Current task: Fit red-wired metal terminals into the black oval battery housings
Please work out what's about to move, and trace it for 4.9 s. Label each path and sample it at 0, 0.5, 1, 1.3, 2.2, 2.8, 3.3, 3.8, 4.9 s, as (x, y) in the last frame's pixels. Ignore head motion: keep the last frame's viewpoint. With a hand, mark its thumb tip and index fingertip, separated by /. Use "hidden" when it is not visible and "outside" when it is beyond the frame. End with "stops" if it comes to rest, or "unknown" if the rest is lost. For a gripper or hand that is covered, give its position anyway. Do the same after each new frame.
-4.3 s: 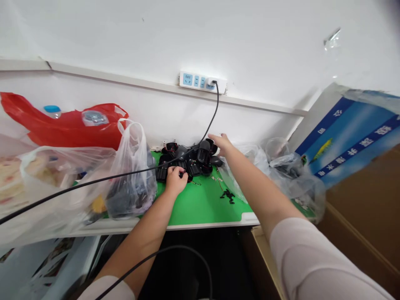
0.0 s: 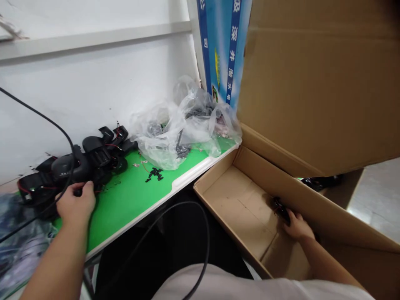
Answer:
black oval battery housing with red wire: (282, 211) (265, 204) (229, 163) (87, 192) (71, 197) (84, 189) (90, 184) (89, 193) (81, 190)
black oval battery housing with red wire: hidden hidden (233, 200) (106, 205) (107, 208) (112, 208) stops
left hand: (92, 184)/(86, 188) (91, 188)/(80, 188) (87, 205)/(78, 199) (87, 205)/(84, 183) (41, 190)/(71, 176) (87, 189)/(86, 175) (103, 190)/(94, 170) (90, 190)/(97, 173) (81, 183)/(91, 178)
right hand: (285, 222)/(288, 209) (271, 212)/(269, 207) (219, 180)/(223, 169) (119, 206)/(116, 202) (109, 191)/(120, 176) (110, 189)/(108, 183) (90, 190)/(96, 193) (99, 166)/(108, 165) (147, 190)/(144, 188)

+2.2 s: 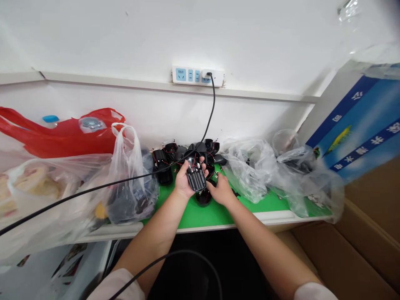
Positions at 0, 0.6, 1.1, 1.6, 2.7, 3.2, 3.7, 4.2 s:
black oval battery housing with red wire: (196, 173) (204, 173) (208, 172) (208, 178) (200, 172) (205, 175) (203, 175) (203, 163)
left hand: (187, 160)/(202, 160) (210, 175)/(206, 164) (214, 181)/(212, 163) (215, 177)/(213, 166) (206, 168)/(206, 167) (213, 173)/(210, 170) (209, 170)/(208, 170) (209, 156)/(205, 156)
right hand: (206, 182)/(213, 174) (228, 185)/(226, 179) (209, 176)/(208, 179) (230, 165)/(227, 166) (240, 201)/(237, 197) (230, 200)/(227, 193) (228, 195)/(225, 196) (222, 147)/(219, 144)

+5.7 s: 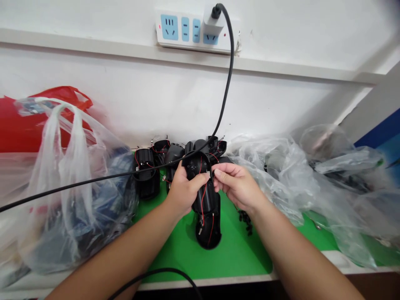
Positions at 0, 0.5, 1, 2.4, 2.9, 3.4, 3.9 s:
black oval battery housing with red wire: (202, 182) (201, 181) (199, 181) (198, 182) (200, 183) (215, 201) (216, 192)
left hand: (212, 174)/(201, 166) (212, 174)/(203, 164) (209, 175)/(202, 160) (208, 173)/(200, 167) (212, 183)/(203, 168) (229, 211)/(225, 194) (228, 200)/(226, 179)
right hand: (215, 172)/(211, 171) (215, 173)/(211, 172) (210, 174)/(207, 176) (215, 170)/(206, 175) (223, 161)/(215, 164) (228, 164)/(211, 165) (232, 162)/(219, 165)

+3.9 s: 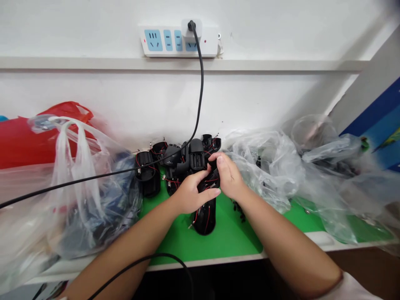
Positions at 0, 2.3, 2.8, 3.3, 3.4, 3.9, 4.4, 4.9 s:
black oval battery housing with red wire: (205, 219) (209, 223) (217, 203) (202, 166) (208, 158) (186, 149) (178, 149) (177, 150)
right hand: (219, 159)/(210, 162) (201, 201)/(203, 200) (221, 176)/(213, 172) (221, 160)/(217, 157) (223, 157)/(220, 155) (209, 165)/(206, 165) (209, 171)/(207, 167) (209, 168)/(210, 171)

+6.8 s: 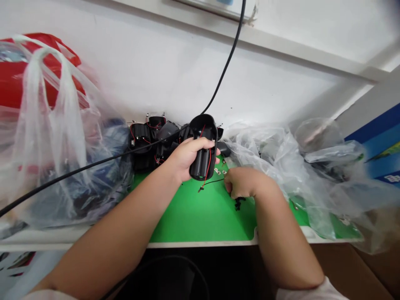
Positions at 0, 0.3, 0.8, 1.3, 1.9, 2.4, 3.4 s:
left hand: (214, 144)/(215, 147) (216, 146)/(216, 149) (216, 147)/(216, 150) (218, 149)/(213, 147) (217, 146)/(207, 139) (220, 149)/(208, 142) (210, 144)/(201, 139)
right hand: (238, 196)/(230, 194) (227, 194)/(224, 192) (225, 192)/(229, 192) unknown

